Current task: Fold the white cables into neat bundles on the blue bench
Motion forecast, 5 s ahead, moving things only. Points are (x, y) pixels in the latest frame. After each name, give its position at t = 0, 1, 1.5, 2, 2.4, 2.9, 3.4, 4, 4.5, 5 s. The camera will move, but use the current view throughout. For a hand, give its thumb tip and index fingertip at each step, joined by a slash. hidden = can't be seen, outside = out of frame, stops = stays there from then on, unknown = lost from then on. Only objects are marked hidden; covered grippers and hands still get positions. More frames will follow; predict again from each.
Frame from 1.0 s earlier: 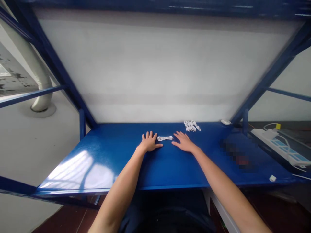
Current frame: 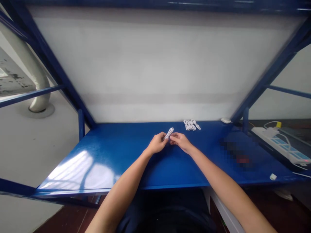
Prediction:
coiled white cable: (168, 135) (169, 137) (168, 140) (168, 137) (170, 137) (170, 137) (164, 138) hidden hidden (129, 136)
coiled white cable: (197, 126) (197, 126) (197, 126) (197, 126) (197, 126) (197, 126) (197, 126) (197, 126) (195, 126) (183, 120)
left hand: (168, 139)/(168, 139) (168, 139)/(168, 141) (168, 138)/(170, 141) (170, 134)/(169, 138) (171, 134)/(170, 139) (170, 137)/(168, 142) (165, 140)/(163, 138) (135, 134)/(136, 131) (132, 135)/(135, 129) (161, 129)/(162, 129)
right hand: (170, 137)/(170, 137) (169, 141)/(170, 141) (172, 139)/(171, 143) (170, 136)/(171, 138) (172, 136)/(173, 137) (172, 138)/(173, 139) (190, 129)/(190, 130) (204, 131)/(201, 127) (197, 129)/(198, 129) (187, 125)/(185, 125)

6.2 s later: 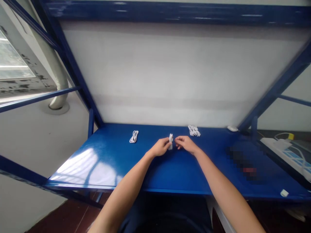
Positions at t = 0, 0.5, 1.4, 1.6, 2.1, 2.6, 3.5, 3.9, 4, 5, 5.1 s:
coiled white cable: (171, 141) (167, 137) (172, 138) (174, 143) (143, 136) (141, 136) (137, 136) stops
coiled white cable: (197, 131) (197, 131) (197, 131) (197, 131) (197, 131) (196, 132) (164, 135) (166, 141) stops
left hand: (172, 143)/(172, 145) (169, 138)/(168, 142) (173, 140)/(172, 143) (175, 145)/(173, 150) (143, 140)/(143, 140) (144, 136)/(145, 131) (168, 134)/(170, 135) (170, 140)/(168, 145) stops
right hand: (174, 141)/(174, 142) (172, 140)/(171, 142) (175, 136)/(175, 138) (182, 132)/(182, 133) (219, 135)/(218, 136) (200, 133)/(200, 131) (169, 138)/(170, 140) (171, 141)/(170, 142) (172, 142)/(170, 142) (173, 144)/(172, 144) (172, 143)/(172, 144)

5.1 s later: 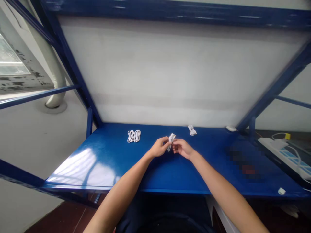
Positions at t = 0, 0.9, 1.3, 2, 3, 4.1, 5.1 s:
coiled white cable: (138, 136) (138, 136) (138, 136) (138, 136) (138, 136) (138, 136) (130, 131)
coiled white cable: (171, 142) (168, 141) (169, 140) (168, 141) (170, 141) (152, 136) (137, 131)
left hand: (172, 142)/(171, 145) (169, 140)/(167, 144) (170, 141)/(168, 144) (171, 140)/(170, 143) (171, 139)/(170, 143) (154, 140)/(156, 133) (138, 133)/(137, 127)
right hand: (173, 143)/(172, 144) (169, 142)/(170, 145) (172, 142)/(171, 145) (172, 141)/(171, 143) (172, 140)/(172, 142) (193, 134)/(193, 131) (191, 130)/(192, 132)

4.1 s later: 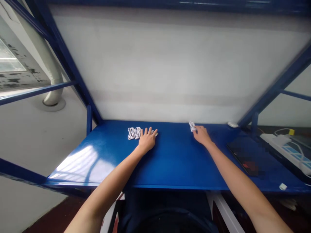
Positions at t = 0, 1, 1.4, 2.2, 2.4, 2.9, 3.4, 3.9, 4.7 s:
coiled white cable: (131, 133) (125, 131) stops
coiled white cable: (138, 133) (130, 128) (132, 132) stops
coiled white cable: (152, 133) (138, 128) (137, 129) stops
coiled white cable: (194, 127) (192, 127) (194, 125) (172, 134) stops
left hand: (154, 137)/(157, 130) (138, 130)/(137, 124) (147, 129)/(146, 124) (174, 134)/(173, 137) stops
right hand: (194, 130)/(194, 127) (192, 127)/(193, 128) (192, 125)/(192, 128) (172, 137)/(173, 136) (172, 137)/(174, 135) (173, 137)/(173, 137) stops

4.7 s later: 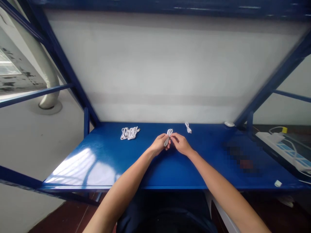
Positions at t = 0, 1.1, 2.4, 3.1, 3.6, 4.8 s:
left hand: (170, 134)/(170, 138) (171, 136)/(171, 136) (170, 132)/(171, 137) (170, 137)/(170, 137) (170, 142)/(167, 142) (149, 138)/(150, 134)
right hand: (172, 138)/(169, 137) (172, 138)/(171, 138) (173, 135)/(172, 136) (174, 136)/(174, 137) (179, 132)/(181, 133) (209, 132)/(207, 131)

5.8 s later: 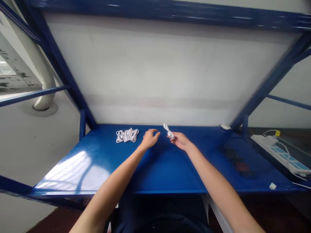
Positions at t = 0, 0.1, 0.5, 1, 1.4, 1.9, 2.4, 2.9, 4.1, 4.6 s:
coiled white cable: (169, 132) (164, 134) (163, 139) (162, 138) (162, 138) (164, 138) (166, 143) (141, 133) (134, 132) (133, 133)
left hand: (159, 133)/(158, 132) (165, 132)/(167, 135) (166, 139)/(166, 142) (166, 136)/(164, 140) (165, 137)/(164, 140) (166, 140)/(163, 144) (166, 148)/(165, 151) (146, 137)/(142, 134) (147, 136)/(147, 128) (162, 147)/(159, 139)
right hand: (170, 134)/(168, 135) (165, 137)/(163, 138) (166, 137)/(165, 137) (165, 140)/(166, 142) (167, 139)/(168, 141) (169, 137)/(169, 140) (177, 133)/(177, 135) (202, 137)/(206, 137) (174, 143)/(174, 145) (168, 148)/(168, 141)

